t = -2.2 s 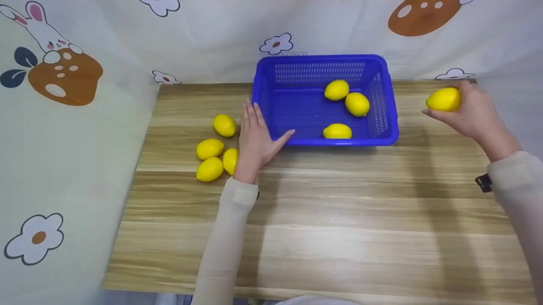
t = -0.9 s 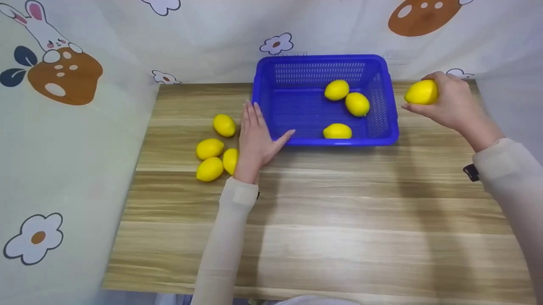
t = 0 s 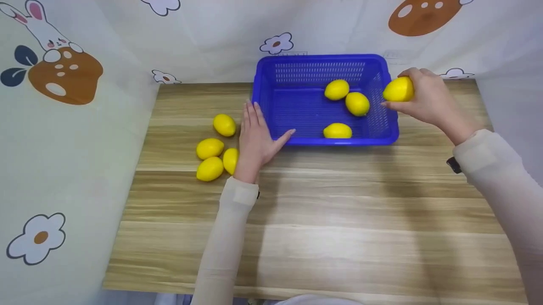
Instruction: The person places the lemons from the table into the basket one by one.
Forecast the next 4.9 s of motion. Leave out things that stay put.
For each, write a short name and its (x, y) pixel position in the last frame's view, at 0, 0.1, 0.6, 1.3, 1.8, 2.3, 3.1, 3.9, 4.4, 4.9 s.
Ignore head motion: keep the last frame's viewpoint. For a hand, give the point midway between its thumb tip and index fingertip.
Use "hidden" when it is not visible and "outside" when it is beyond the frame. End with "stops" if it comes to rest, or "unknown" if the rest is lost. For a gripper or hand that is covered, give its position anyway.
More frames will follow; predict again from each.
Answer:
yellow lemon: (399, 90) (396, 90) (384, 89) (377, 91) (374, 92) (280, 114) stops
right hand: (389, 93) (387, 93) (376, 93) (367, 94) (365, 96) (367, 93) (370, 104) (374, 109) (371, 114) (367, 115)

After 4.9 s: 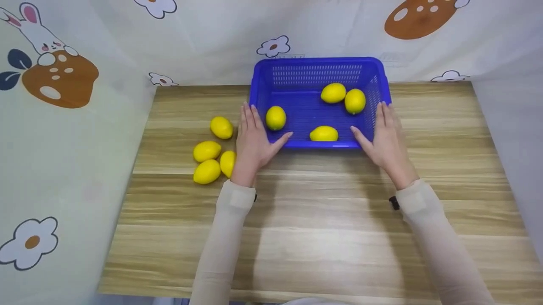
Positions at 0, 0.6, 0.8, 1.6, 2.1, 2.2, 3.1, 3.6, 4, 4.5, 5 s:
yellow lemon: (229, 164) (229, 164) (229, 164) (229, 164) (229, 164) (229, 164) (229, 164) (232, 163) (234, 163) (240, 162) (241, 161)

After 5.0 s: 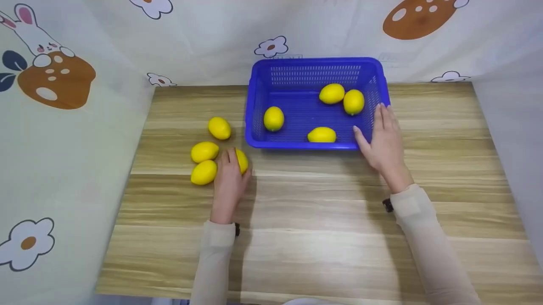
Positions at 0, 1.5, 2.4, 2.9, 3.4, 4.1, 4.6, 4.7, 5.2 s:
yellow lemon: (238, 162) (239, 159) (240, 157) (242, 156) (244, 150) (246, 142) (248, 134) (248, 132) (252, 124)
left hand: (238, 161) (238, 159) (239, 156) (241, 153) (243, 149) (247, 141) (251, 133) (251, 131) (254, 123)

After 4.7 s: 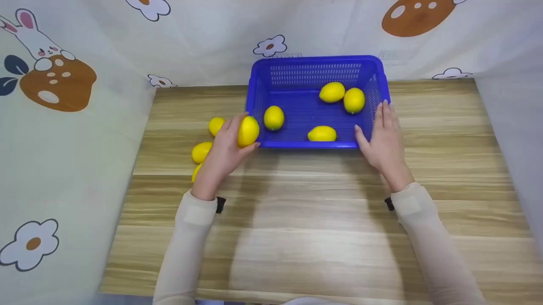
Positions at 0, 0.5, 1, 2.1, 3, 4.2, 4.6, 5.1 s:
yellow lemon: (248, 131) (251, 123) (258, 113) (276, 91) (293, 88) (313, 111) stops
left hand: (251, 131) (253, 123) (260, 113) (276, 94) (294, 88) (283, 100) (278, 108) (271, 119)

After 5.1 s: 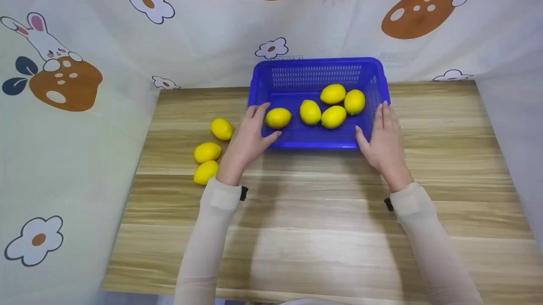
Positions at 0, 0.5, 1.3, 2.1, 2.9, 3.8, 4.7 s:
left hand: (272, 119) (261, 126) (241, 142) (217, 158) (206, 168) (210, 166) (211, 166)

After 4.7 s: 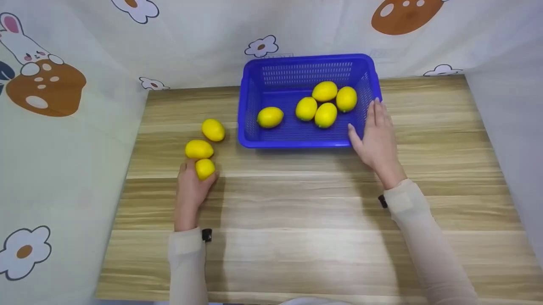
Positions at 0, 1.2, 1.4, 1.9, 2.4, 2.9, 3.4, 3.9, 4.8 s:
yellow lemon: (204, 169) (201, 162) (201, 159) (203, 154) (206, 146) (208, 140) (215, 131) (222, 121) (236, 107)
left hand: (203, 168) (202, 160) (202, 159) (205, 155) (207, 146) (210, 140) (218, 132) (226, 122) (239, 108)

